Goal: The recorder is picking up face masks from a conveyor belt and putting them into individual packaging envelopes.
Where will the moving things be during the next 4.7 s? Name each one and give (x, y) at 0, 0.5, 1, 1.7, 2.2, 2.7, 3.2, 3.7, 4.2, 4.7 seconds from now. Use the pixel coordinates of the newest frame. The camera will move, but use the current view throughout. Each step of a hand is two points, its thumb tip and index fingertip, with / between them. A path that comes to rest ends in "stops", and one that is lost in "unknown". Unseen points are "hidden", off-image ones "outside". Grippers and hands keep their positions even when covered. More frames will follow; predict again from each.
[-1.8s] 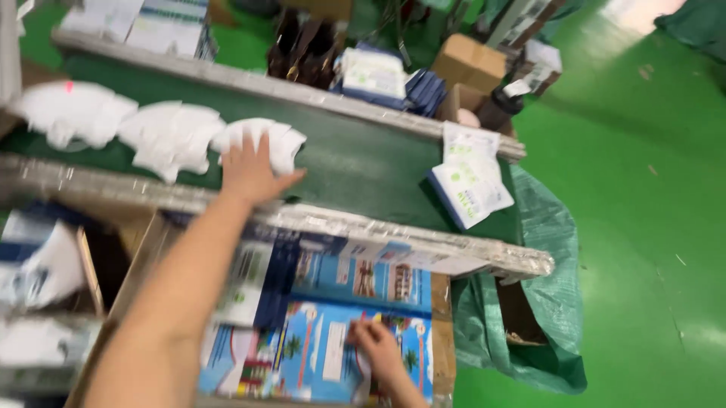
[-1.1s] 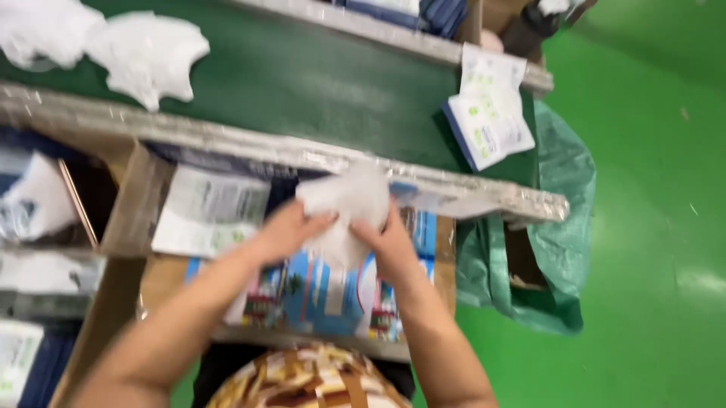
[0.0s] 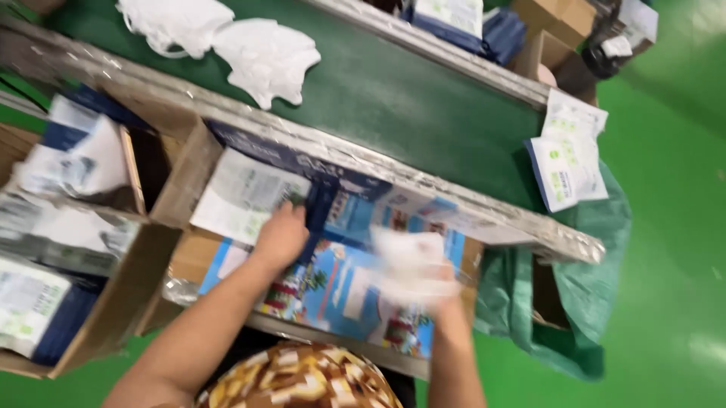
stack of white face masks: (408, 266) (327, 278) (360, 257) hidden hidden hidden hidden hidden hidden hidden
stack of white face masks: (268, 59) (268, 59) (268, 59) (268, 59) (268, 59) (319, 75) (369, 146) (375, 257) (369, 257) (364, 248)
white and navy mask envelope: (259, 202) (292, 212) (340, 269) (318, 307) (330, 294) (548, 156) stops
white and navy mask envelope: hidden hidden (288, 212) (288, 212) (288, 212) (288, 212) (288, 212) (288, 212) (288, 212) (253, 203)
left hand: (301, 226)/(298, 216) (317, 231)/(313, 228) (344, 243)/(341, 224) (344, 264)/(334, 257) (341, 264)/(336, 260) (339, 133)/(325, 76) (335, 166)/(337, 154) (345, 278)/(355, 222) (339, 266)/(364, 231) (288, 216)/(285, 207)
right hand: (398, 265)/(395, 258) (350, 276)/(350, 252) (348, 278)/(344, 270) (356, 280)/(358, 263) (360, 281)/(366, 281) (395, 261)/(387, 252) (401, 248)/(405, 222) (360, 275)/(387, 238) (356, 271)/(360, 258) (384, 261)/(382, 249)

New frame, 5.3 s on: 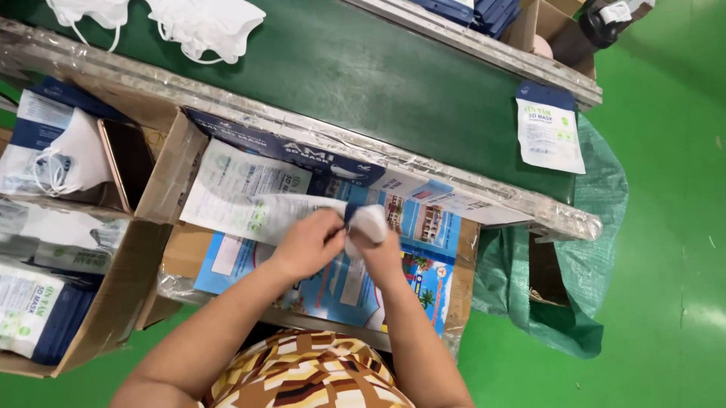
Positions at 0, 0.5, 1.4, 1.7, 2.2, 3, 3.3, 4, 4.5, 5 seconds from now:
stack of white face masks: (208, 23) (208, 23) (208, 23) (310, 51) (359, 143) (352, 255) (390, 234) (319, 244) (348, 238) hidden
white and navy mask envelope: (304, 220) (314, 277) (322, 255) (457, 142) (504, 99) stops
white and navy mask envelope: (240, 184) (240, 184) (240, 184) (240, 184) (240, 184) (240, 184) (243, 196) (289, 200) (312, 260) (325, 261)
left hand: (341, 235)/(337, 227) (341, 230)/(338, 228) (343, 226)/(332, 221) (342, 99)/(312, 34) (339, 164)/(345, 141) (316, 229)/(329, 200) (306, 219)/(305, 212) (317, 221)/(317, 216) (331, 215)/(331, 206) (334, 222)/(330, 221)
right hand: (357, 232)/(359, 225) (346, 267)/(337, 257) (367, 255)/(371, 255) (432, 215)/(416, 201) (414, 218)/(410, 192) (368, 256)/(364, 247) (398, 238)/(399, 234) (343, 250)/(346, 232) (339, 260)/(335, 250) (351, 255)/(351, 246)

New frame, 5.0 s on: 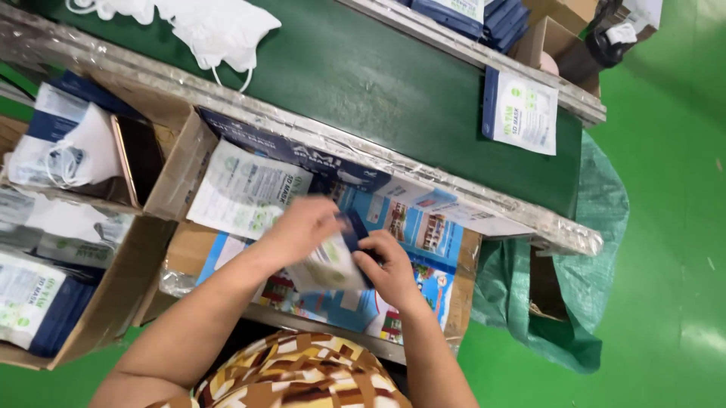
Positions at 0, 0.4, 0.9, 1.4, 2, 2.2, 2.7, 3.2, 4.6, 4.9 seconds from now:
stack of white face masks: (222, 29) (222, 29) (222, 29) (222, 29) (222, 29) (321, 45) (365, 205) (358, 236) (361, 245) (339, 237)
white and navy mask envelope: (329, 258) (321, 268) (325, 260) (590, 166) stops
white and navy mask envelope: (252, 190) (252, 190) (252, 190) (252, 190) (252, 190) (252, 190) (252, 190) (252, 190) (250, 190) (293, 190)
left hand: (339, 219)/(334, 219) (347, 243)/(340, 237) (341, 232)/(333, 222) (366, 217)/(346, 148) (389, 121)/(378, 43) (330, 76)/(327, 31) (348, 222)/(351, 179) (337, 258)/(348, 208) (298, 202)/(297, 190) (321, 222)/(318, 219)
right hand: (354, 253)/(354, 244) (348, 249)/(349, 242) (362, 253)/(370, 253) (387, 229)/(383, 220) (377, 244)/(372, 239) (376, 242)/(371, 238) (377, 220)/(377, 198) (360, 252)/(374, 218) (379, 258)/(370, 239) (348, 247)/(351, 232)

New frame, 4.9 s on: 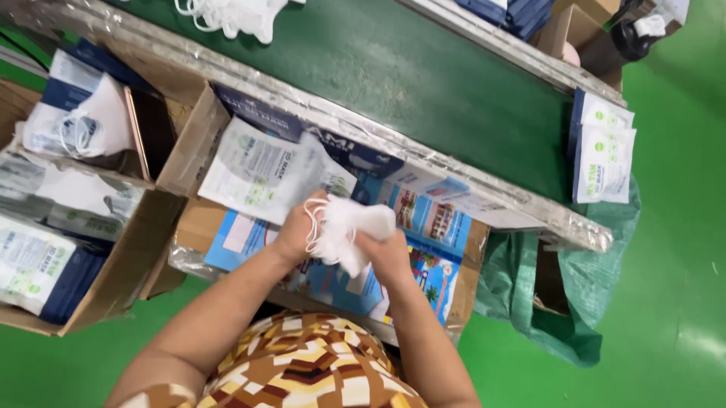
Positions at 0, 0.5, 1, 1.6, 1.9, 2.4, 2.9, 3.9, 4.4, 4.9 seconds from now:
stack of white face masks: (349, 230) (365, 239) hidden hidden hidden hidden hidden hidden hidden hidden
stack of white face masks: (236, 15) (236, 15) (236, 15) (236, 15) (236, 15) (304, 30) (398, 216) (384, 239) (376, 245) (379, 241)
white and navy mask envelope: (309, 181) (329, 260) (336, 248) (339, 265) (438, 173) (547, 125) (547, 125) hidden hidden hidden
left hand: (332, 216)/(328, 212) (352, 220)/(351, 211) (354, 206)/(339, 213) (354, 244)/(351, 235) (319, 120)/(307, 74) (288, 39)/(297, 18) (356, 234)/(355, 166) (348, 245)/(368, 220) (347, 238)/(368, 207) (356, 250)/(384, 216)
right hand: (356, 242)/(360, 227) (355, 261)/(353, 249) (354, 264)/(358, 250) (365, 257)/(368, 254) (438, 219)/(420, 214) (401, 251)/(394, 237) (383, 237)/(388, 216) (357, 260)/(407, 220) (368, 252)/(380, 229) (354, 256)/(365, 235)

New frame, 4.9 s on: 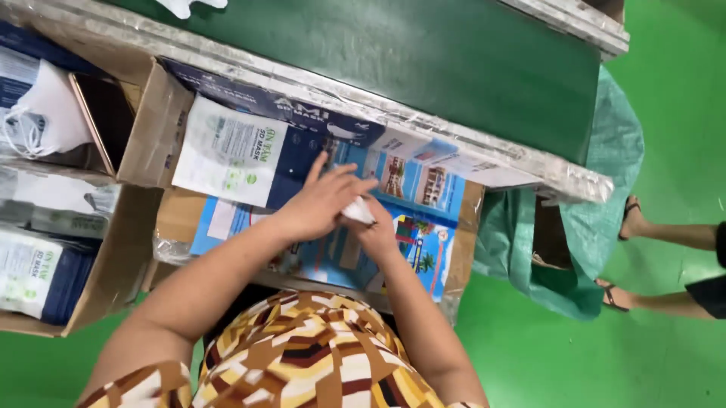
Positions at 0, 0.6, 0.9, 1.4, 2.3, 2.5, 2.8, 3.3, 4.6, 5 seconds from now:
stack of white face masks: (357, 210) (413, 253) (381, 188) (315, 206) hidden hidden hidden hidden hidden hidden
stack of white face masks: (187, 6) (187, 6) (187, 6) (187, 6) (187, 6) (187, 6) (187, 6) (187, 6) (353, 208) (368, 210)
white and navy mask envelope: (243, 154) (229, 151) (234, 157) (273, 152) (304, 234) (312, 241) (321, 242) (420, 141) hidden hidden
left hand: (343, 220)/(368, 181) (288, 177)/(285, 159) (287, 174)/(280, 160) (319, 200)/(310, 190) (328, 182)/(316, 188) (329, 197)/(322, 193) (337, 206)/(327, 203) (283, 121)/(270, 90) (326, 218)/(353, 176) (346, 221)/(370, 188)
right hand: (344, 226)/(353, 203) (388, 216)/(385, 218) (388, 201)/(391, 193) (330, 213)/(333, 194) (335, 236)/(325, 230) (348, 221)/(353, 202) (348, 215)/(347, 209) (425, 181)/(405, 181) (346, 228)/(359, 193) (346, 219)/(349, 204)

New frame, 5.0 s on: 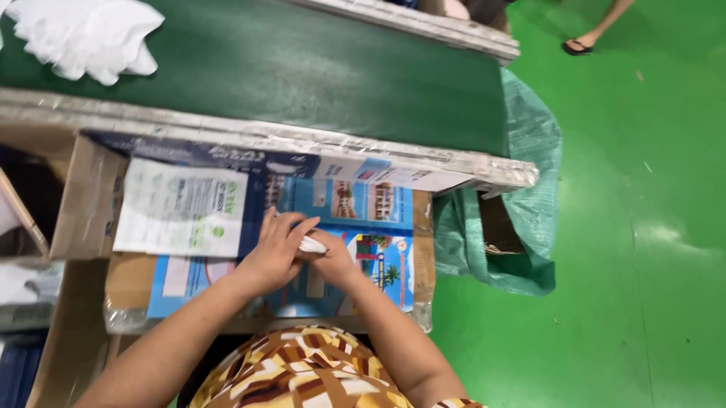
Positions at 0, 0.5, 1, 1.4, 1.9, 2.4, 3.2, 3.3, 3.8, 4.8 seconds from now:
stack of white face masks: (310, 244) (271, 246) (224, 260) (241, 258) (260, 235) (243, 243) hidden hidden hidden hidden
stack of white face masks: (86, 34) (86, 34) (86, 34) (86, 34) (86, 34) (86, 34) (86, 34) (86, 34) (68, 24) (303, 244)
white and navy mask envelope: (193, 210) (175, 212) (182, 213) (177, 213) (253, 219) (269, 271) (278, 280) (288, 267) (424, 102) (424, 102)
left hand: (298, 258)/(314, 221) (238, 232)/(228, 225) (257, 235)/(242, 229) (244, 217)/(236, 214) (287, 244)/(279, 241) (277, 226)/(273, 228) (286, 248)/(281, 244) (283, 236)/(280, 234) (114, 65)/(75, 38) (294, 255)/(297, 202)
right hand: (300, 256)/(299, 240) (339, 236)/(337, 216) (318, 258)/(301, 235) (319, 259)/(307, 238) (303, 234)/(305, 231) (308, 258)/(299, 246) (307, 259)/(308, 255) (314, 258)/(319, 255) (362, 225)/(351, 214) (304, 262)/(310, 234)

